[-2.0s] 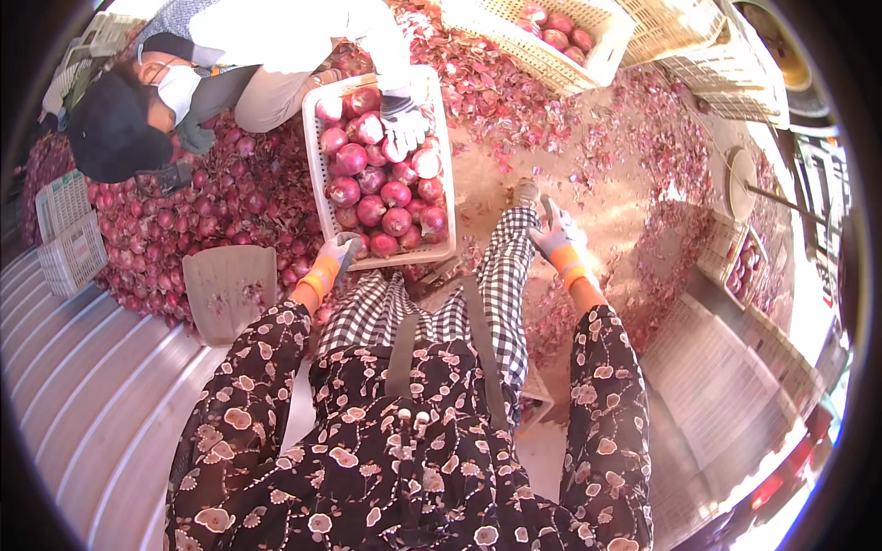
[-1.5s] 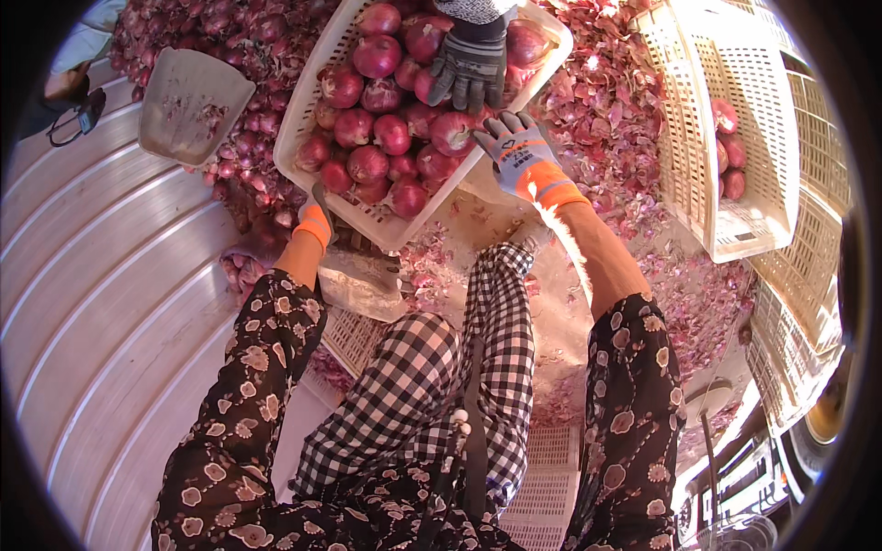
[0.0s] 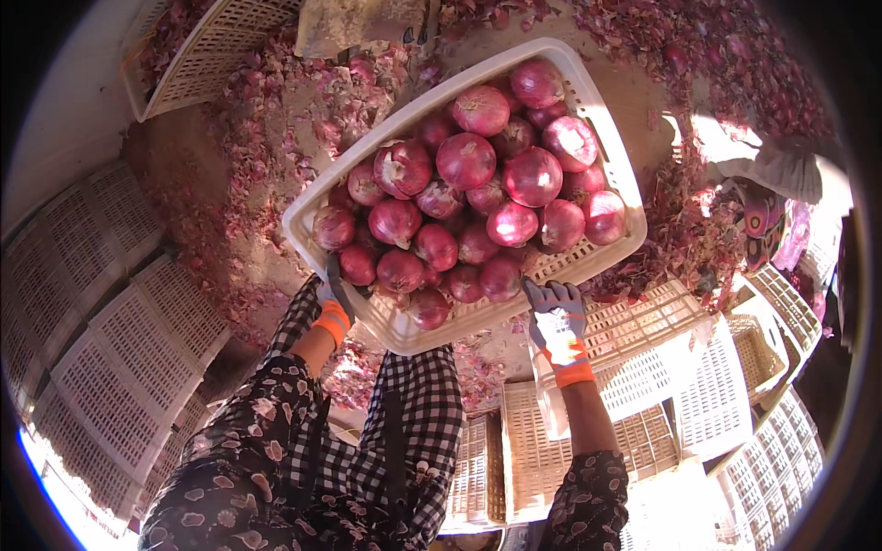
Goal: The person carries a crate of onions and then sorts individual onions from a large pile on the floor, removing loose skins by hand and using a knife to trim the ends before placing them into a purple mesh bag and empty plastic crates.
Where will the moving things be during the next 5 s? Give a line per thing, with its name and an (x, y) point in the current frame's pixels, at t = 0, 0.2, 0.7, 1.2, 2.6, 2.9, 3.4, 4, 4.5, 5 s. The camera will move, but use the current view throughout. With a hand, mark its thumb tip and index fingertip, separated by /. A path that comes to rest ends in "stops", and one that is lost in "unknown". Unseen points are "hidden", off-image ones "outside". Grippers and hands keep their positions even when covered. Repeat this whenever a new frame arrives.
white plastic crate full of red onions: (466, 196) (460, 213) (493, 200) (380, 238) (157, 213) (171, 200) (172, 187) (138, 165) (123, 179) (130, 180)
left hand: (331, 256)/(345, 259) (321, 265)/(332, 264) (367, 252)/(366, 253) (313, 325)/(323, 325) (208, 283)/(214, 278) (193, 284)/(200, 278) (176, 268)/(178, 262) (163, 232)/(163, 226) (159, 233)/(164, 222) (149, 228)/(150, 226)
right hand: (540, 303)/(536, 273) (621, 172)/(650, 143) (658, 153)/(663, 148) (407, 103)/(422, 102) (125, 157)/(128, 137) (177, 146)/(194, 148) (207, 172)/(220, 175) (167, 118)/(173, 123) (161, 205)/(168, 194) (194, 204)/(185, 193)

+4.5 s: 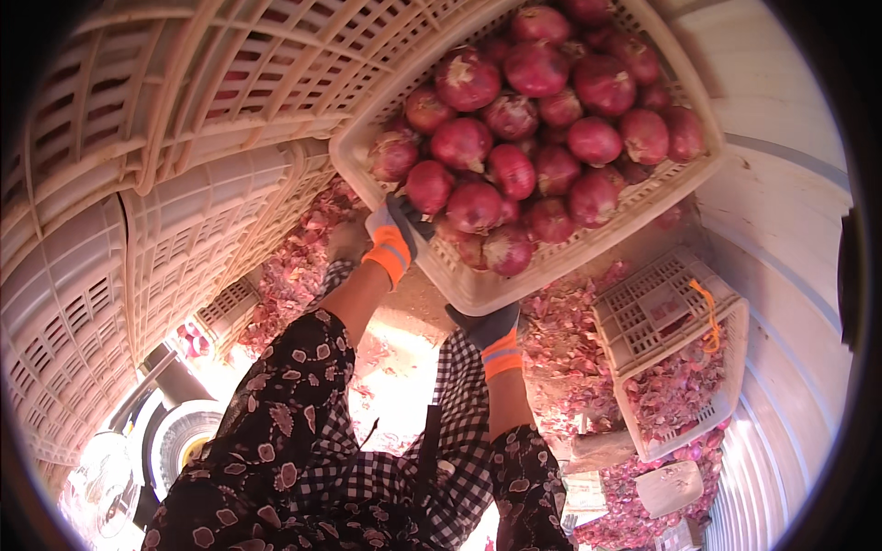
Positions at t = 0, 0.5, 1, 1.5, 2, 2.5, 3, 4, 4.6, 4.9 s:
white plastic crate full of red onions: (526, 138) (513, 141) (523, 137) (540, 134) (538, 133) (547, 128) (547, 145) (636, 188) stops
left hand: (389, 190)/(410, 194) (407, 200)/(414, 208) (413, 208)/(427, 213) (418, 215)/(418, 224) (410, 213)/(409, 219) (401, 220)/(412, 220) (405, 200)/(410, 211) (575, 400)/(570, 389) (641, 464)/(636, 469) (640, 465)/(635, 460)
right hand: (467, 292)/(478, 271) (458, 305)/(471, 275) (467, 294)/(484, 269) (702, 165)/(701, 164) (692, 174)/(691, 183) (519, 279)/(507, 270) (516, 282)/(493, 271) (457, 494)/(455, 478) (516, 516)/(513, 506) (532, 517)/(530, 509)

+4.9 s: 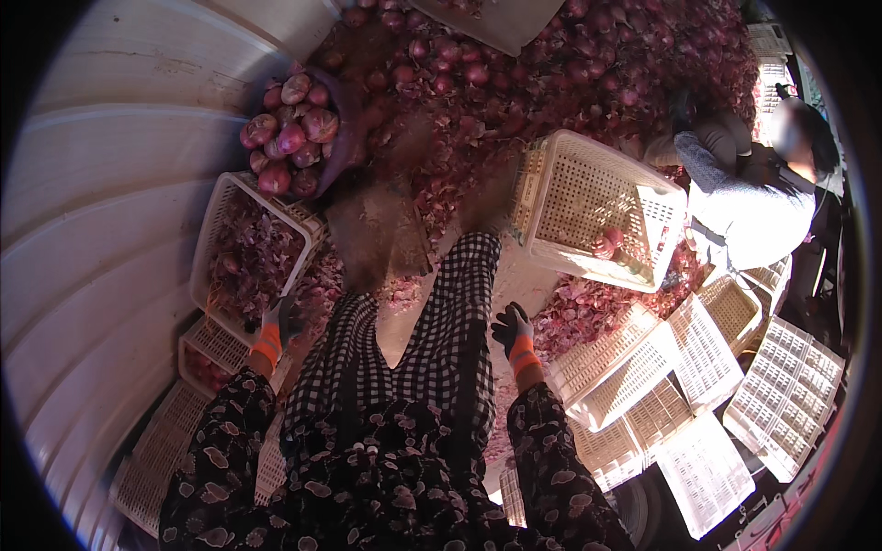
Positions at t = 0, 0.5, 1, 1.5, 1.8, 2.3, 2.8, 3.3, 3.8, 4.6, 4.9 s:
large dark red onion: hidden hidden hidden hidden (514, 104) (514, 107) (522, 112) (586, 190) hidden hidden hidden
smooth red onion: hidden hidden hidden (471, 74) (471, 74) (470, 73) (458, 70) (473, 98) (594, 157) hidden hidden
red onion with loose skin: hidden hidden hidden hidden hidden hidden hidden hidden hidden (501, 116) (526, 133)
red onion with pale tip: hidden hidden hidden (497, 79) (497, 79) (497, 79) (497, 79) (497, 79) (491, 73) (456, 71) (530, 75)
left hand: (287, 294)/(293, 294) (386, 180)/(390, 176) (375, 161)/(375, 147) (374, 130)/(381, 119) (418, 57)/(420, 50) (469, 96)/(480, 77) (464, 60)/(470, 54) (478, 93)/(481, 86) (496, 84)/(492, 65) (452, 54)/(469, 63) (531, 54)/(547, 71)
right hand: (510, 306)/(510, 301) (577, 257)/(570, 259) (504, 200)/(510, 201) (456, 142)/(463, 144) (522, 111)/(538, 109) (505, 113)/(524, 100) (538, 118)/(527, 102) (538, 143)/(531, 123) (538, 132)/(533, 114) (504, 120)/(509, 107) (523, 135)/(527, 121)

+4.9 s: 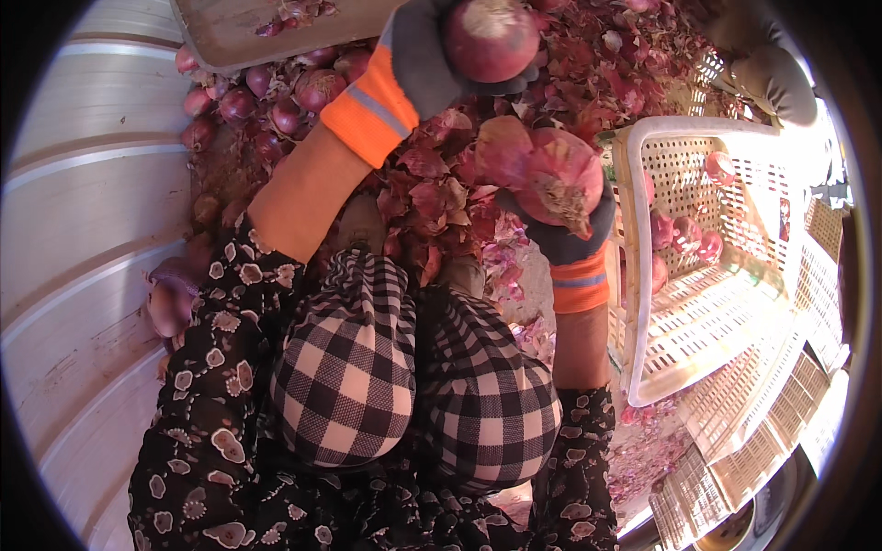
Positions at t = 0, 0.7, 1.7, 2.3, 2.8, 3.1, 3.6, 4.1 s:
red onion: (320, 90) (291, 112) (687, 235) hidden hidden hidden hidden hidden
red onion: hidden (351, 147) (365, 131) (736, 217) hidden hidden hidden hidden
red onion: hidden hidden (329, 115) (327, 114) (459, 191) (452, 211) (550, 244) hidden
red onion: (356, 68) (356, 68) (356, 68) (356, 68) (356, 68) (308, 75) (538, 156) hidden
left hand: outside/(519, 8) (349, 86)/(322, 71) (378, 132)/(369, 115) (347, 132)/(329, 94) (318, 95)/(298, 83) (336, 78)/(314, 66) (339, 83)/(338, 73) (382, 59)/(361, 57)
right hand: (554, 192)/(543, 144) (482, 181)/(484, 166) (472, 174)/(442, 169) (576, 134)/(532, 104) (481, 160)/(453, 150) (472, 176)/(440, 168) (571, 179)/(494, 153) (492, 161)/(450, 150)

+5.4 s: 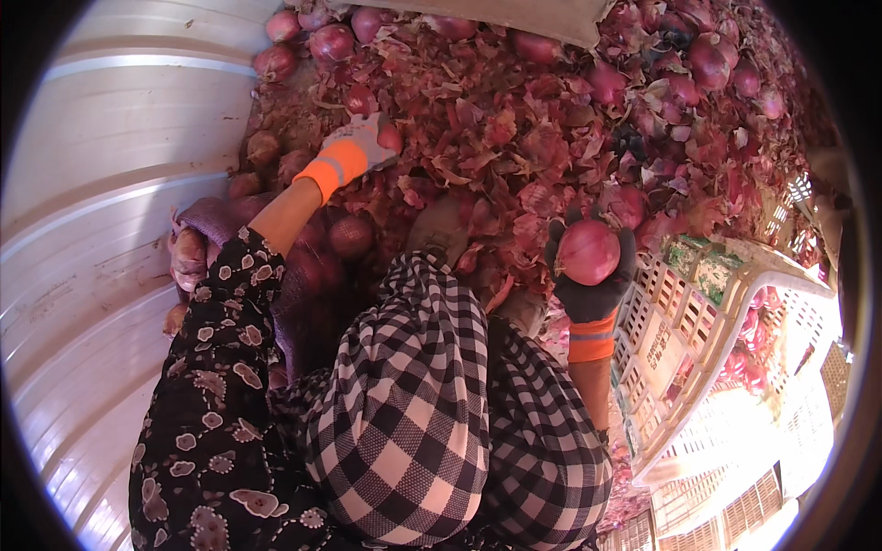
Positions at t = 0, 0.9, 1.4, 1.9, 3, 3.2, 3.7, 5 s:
red onion: (587, 252) (753, 422) hidden hidden hidden hidden hidden hidden
red onion: hidden (346, 160) (437, 200) (757, 423) hidden hidden hidden hidden
red onion: hidden hidden (300, 170) (310, 153) (753, 417) hidden hidden hidden
brownish red onion: (263, 147) (263, 147) (263, 147) (263, 147) (263, 147) (255, 159) (530, 246) (729, 446)
left hand: (390, 143)/(375, 98) (345, 173)/(339, 137) (440, 154)/(450, 159) (303, 151)/(290, 140) (258, 117)/(249, 115) (265, 150)/(259, 139) (273, 99)/(286, 88) (397, 85)/(387, 70)
right hand: (633, 232)/(594, 210) (773, 314)/(784, 265) (519, 202)/(476, 191) (720, 282)/(706, 234) (731, 261)/(711, 207) (617, 212)/(560, 183) (577, 200)/(512, 174) (761, 351)/(782, 312)

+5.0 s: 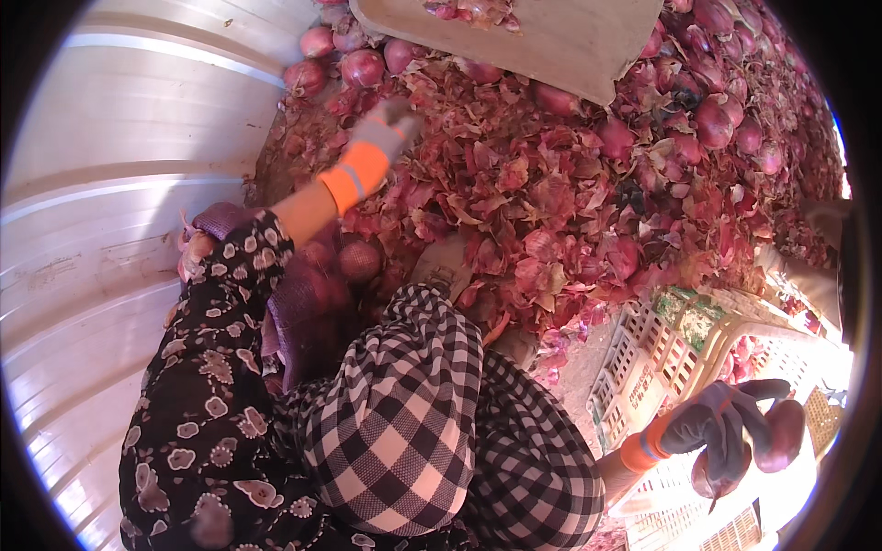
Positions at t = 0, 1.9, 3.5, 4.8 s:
left hand: (423, 125)/(414, 110) (649, 238)/(660, 223) (458, 179)/(486, 129) (631, 262)/(642, 219)
right hand: (746, 381)/(766, 341) (652, 339)/(621, 304) (602, 224)/(623, 206) (632, 283)/(626, 246)

